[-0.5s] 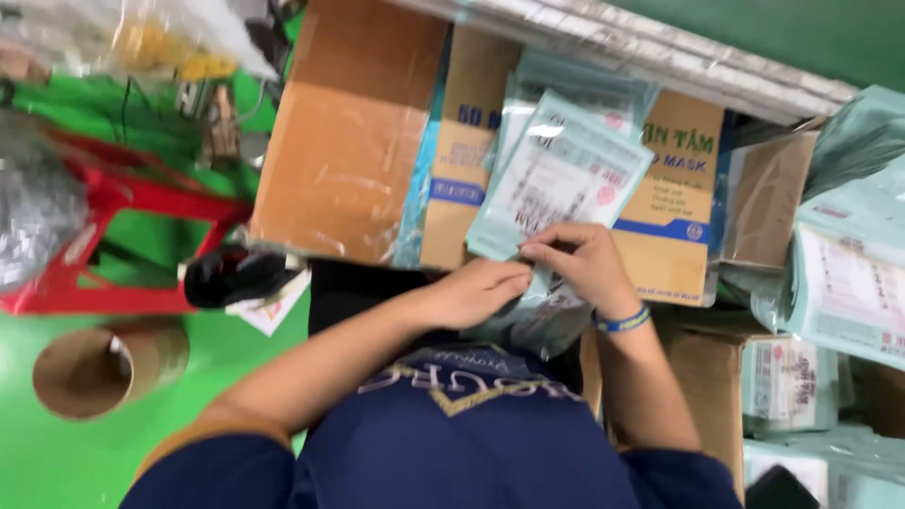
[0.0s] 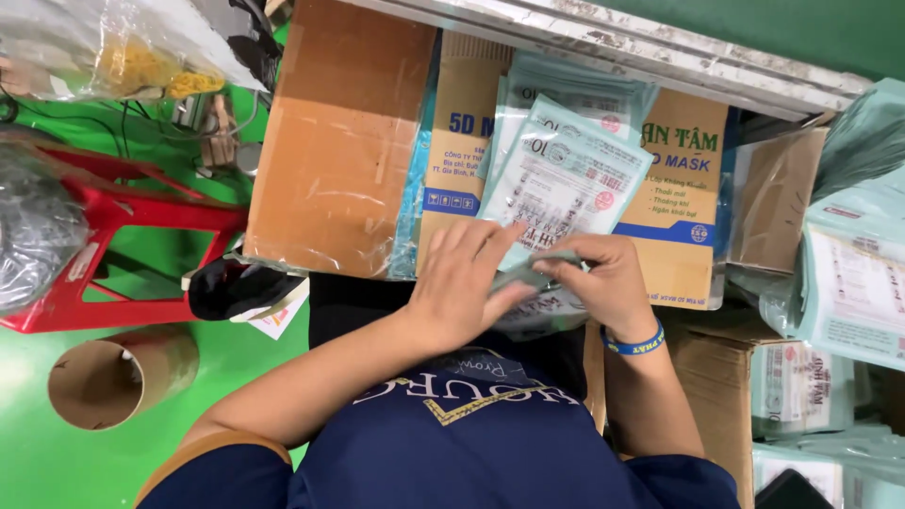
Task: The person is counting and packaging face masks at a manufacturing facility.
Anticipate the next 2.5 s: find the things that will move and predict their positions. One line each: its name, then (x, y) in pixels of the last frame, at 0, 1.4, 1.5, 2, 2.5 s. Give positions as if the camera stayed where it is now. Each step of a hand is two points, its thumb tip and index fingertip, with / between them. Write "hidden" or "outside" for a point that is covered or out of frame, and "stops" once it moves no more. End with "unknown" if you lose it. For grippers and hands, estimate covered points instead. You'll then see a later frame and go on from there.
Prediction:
filled plastic mask pouch: (540, 297) outside outside outside hidden
stack of gray face masks: hidden outside outside (461, 145) (390, 177)
left hand: (519, 287)/(516, 259) outside outside (437, 181)/(452, 78) (384, 179)/(381, 137)
right hand: (547, 264)/(539, 257) (626, 118)/(643, 73) (545, 96)/(591, 11) (469, 175)/(475, 150) (392, 149)/(393, 124)

